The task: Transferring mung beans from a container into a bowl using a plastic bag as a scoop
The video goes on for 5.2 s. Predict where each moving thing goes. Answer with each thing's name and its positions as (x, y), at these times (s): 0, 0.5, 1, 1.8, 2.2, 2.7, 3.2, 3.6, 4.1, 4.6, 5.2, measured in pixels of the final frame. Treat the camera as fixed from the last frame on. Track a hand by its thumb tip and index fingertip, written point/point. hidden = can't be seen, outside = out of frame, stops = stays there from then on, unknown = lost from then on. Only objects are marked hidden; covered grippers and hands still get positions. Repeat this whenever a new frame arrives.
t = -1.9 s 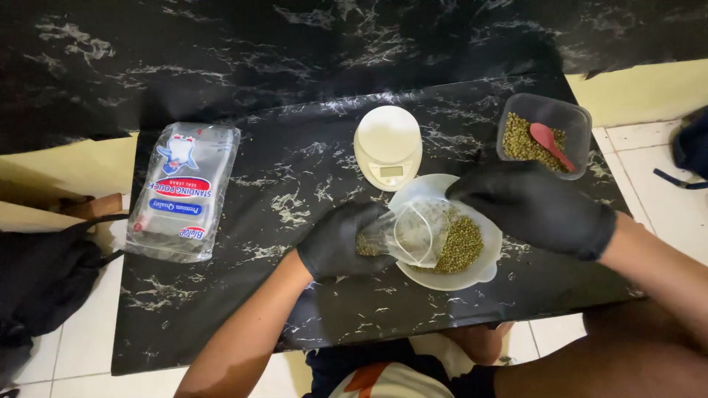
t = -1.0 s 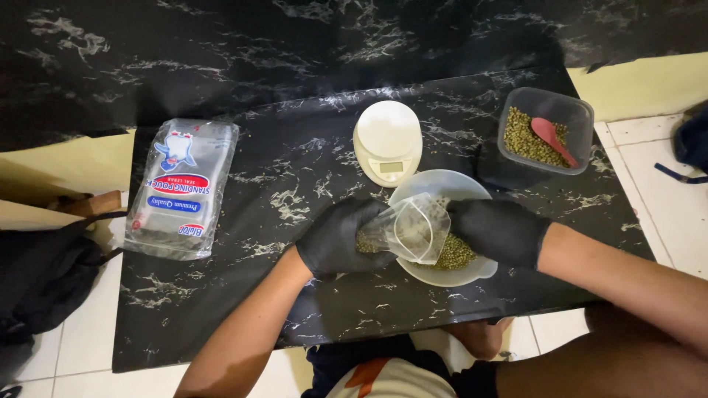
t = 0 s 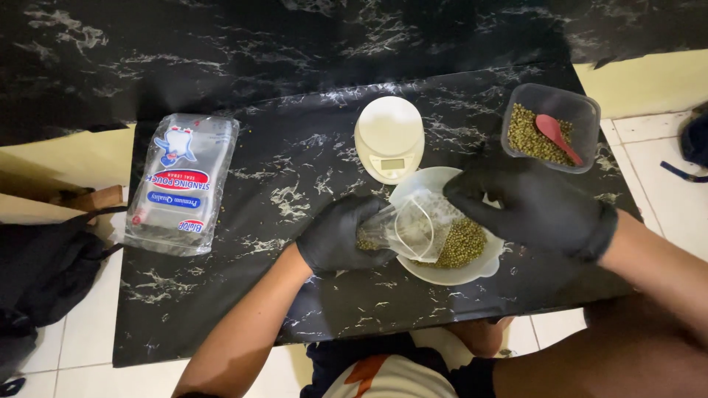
left hand: (396, 251)/(386, 226) (394, 259)/(389, 215) (395, 258)/(390, 216) (394, 250)/(390, 218) (396, 258)/(392, 213) (396, 258)/(393, 214) (396, 252)/(394, 216) (394, 260)/(392, 215) stops
right hand: (454, 203)/(450, 197) (451, 238)/(444, 242) (454, 224)/(445, 226) (459, 207)/(444, 191) (413, 212)/(405, 212) (453, 213)/(448, 212) (461, 198)/(448, 188) (466, 236)/(464, 234) (460, 236)/(459, 234) (472, 232)/(476, 236) (456, 227)/(460, 228)

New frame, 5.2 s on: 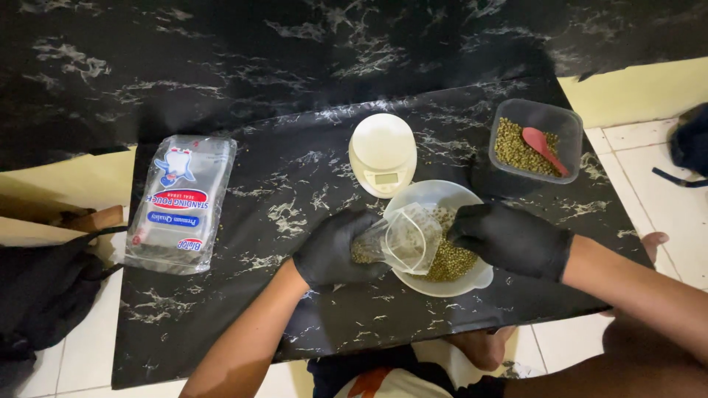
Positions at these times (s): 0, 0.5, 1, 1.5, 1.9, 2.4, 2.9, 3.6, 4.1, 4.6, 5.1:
right hand: (452, 241)/(456, 242) (451, 244)/(430, 228) (455, 254)/(450, 238) (455, 238)/(453, 238) (443, 231)/(445, 225) (464, 218)/(454, 206) (444, 230)/(440, 220) (439, 221)/(440, 224) (447, 251)/(439, 231) (452, 233)/(447, 229) (453, 225)/(451, 225)

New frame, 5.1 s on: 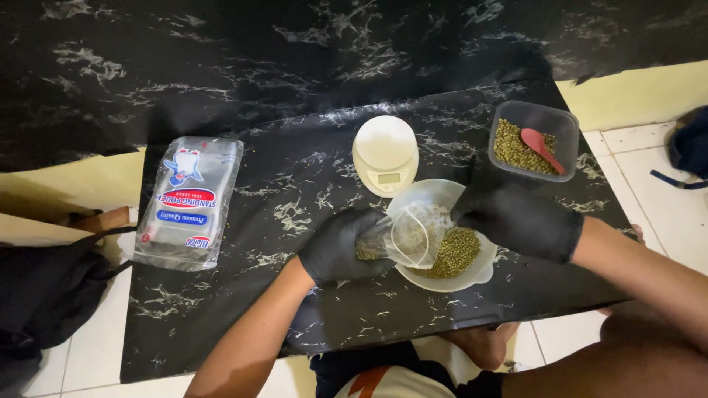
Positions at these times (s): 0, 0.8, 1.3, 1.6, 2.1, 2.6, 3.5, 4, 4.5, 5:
right hand: (454, 221)/(451, 221) (446, 227)/(441, 214) (450, 228)/(444, 223) (452, 216)/(448, 210) (448, 228)/(441, 211) (424, 247)/(411, 218) (456, 221)/(445, 215) (455, 221)/(443, 208) (445, 240)/(434, 225) (461, 231)/(459, 229)

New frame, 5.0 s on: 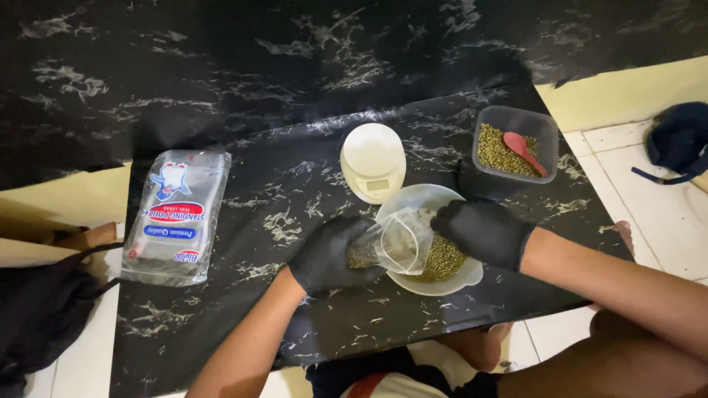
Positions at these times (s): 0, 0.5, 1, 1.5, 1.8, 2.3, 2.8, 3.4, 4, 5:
right hand: (451, 234)/(448, 232) (427, 241)/(419, 238) (439, 248)/(434, 232) (436, 248)/(436, 247) (444, 248)/(442, 246) (454, 234)/(440, 229) (442, 246)/(426, 228) (455, 240)/(452, 243) (450, 214)/(435, 205) (438, 236)/(432, 233)

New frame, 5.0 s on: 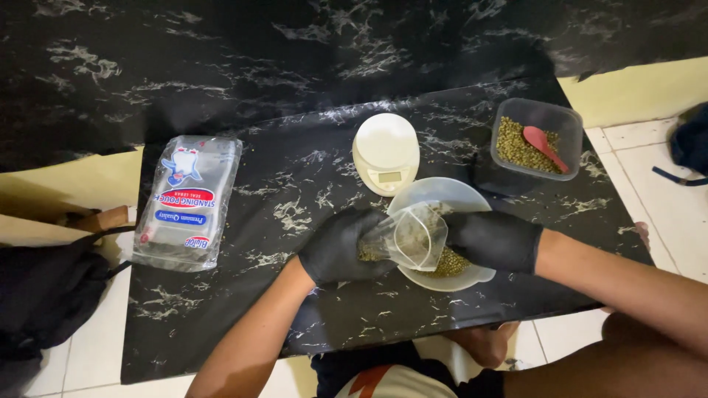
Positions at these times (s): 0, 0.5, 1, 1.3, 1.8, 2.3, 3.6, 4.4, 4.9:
right hand: (451, 230)/(445, 227) (463, 218)/(451, 220) (459, 228)/(442, 207) (451, 249)/(443, 219) (462, 223)/(465, 226) (455, 211)/(441, 201) (460, 216)/(448, 202) (463, 240)/(461, 243) (453, 234)/(457, 226)

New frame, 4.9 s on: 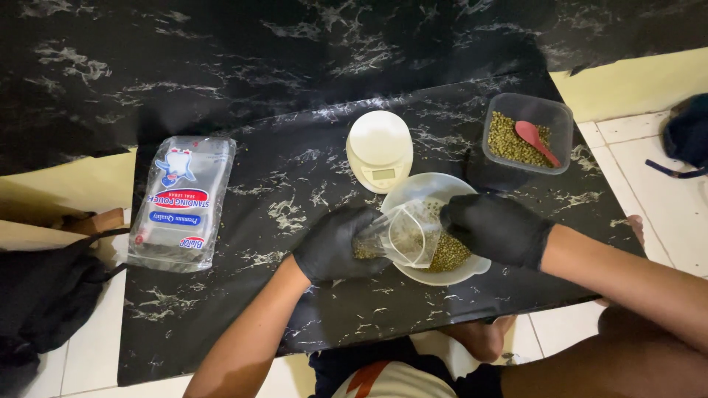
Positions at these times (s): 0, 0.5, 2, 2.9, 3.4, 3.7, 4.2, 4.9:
left hand: (390, 265)/(383, 225) (387, 267)/(382, 225) (387, 267)/(385, 219) (388, 262)/(382, 219) (390, 260)/(382, 220) (389, 262)/(383, 218) stops
right hand: (446, 230)/(451, 222) (448, 229)/(453, 227) (454, 202)/(449, 205) (419, 237)/(408, 217) (441, 226)/(438, 221) (441, 207)/(440, 206) (447, 221)/(441, 211) (455, 217)/(453, 217)

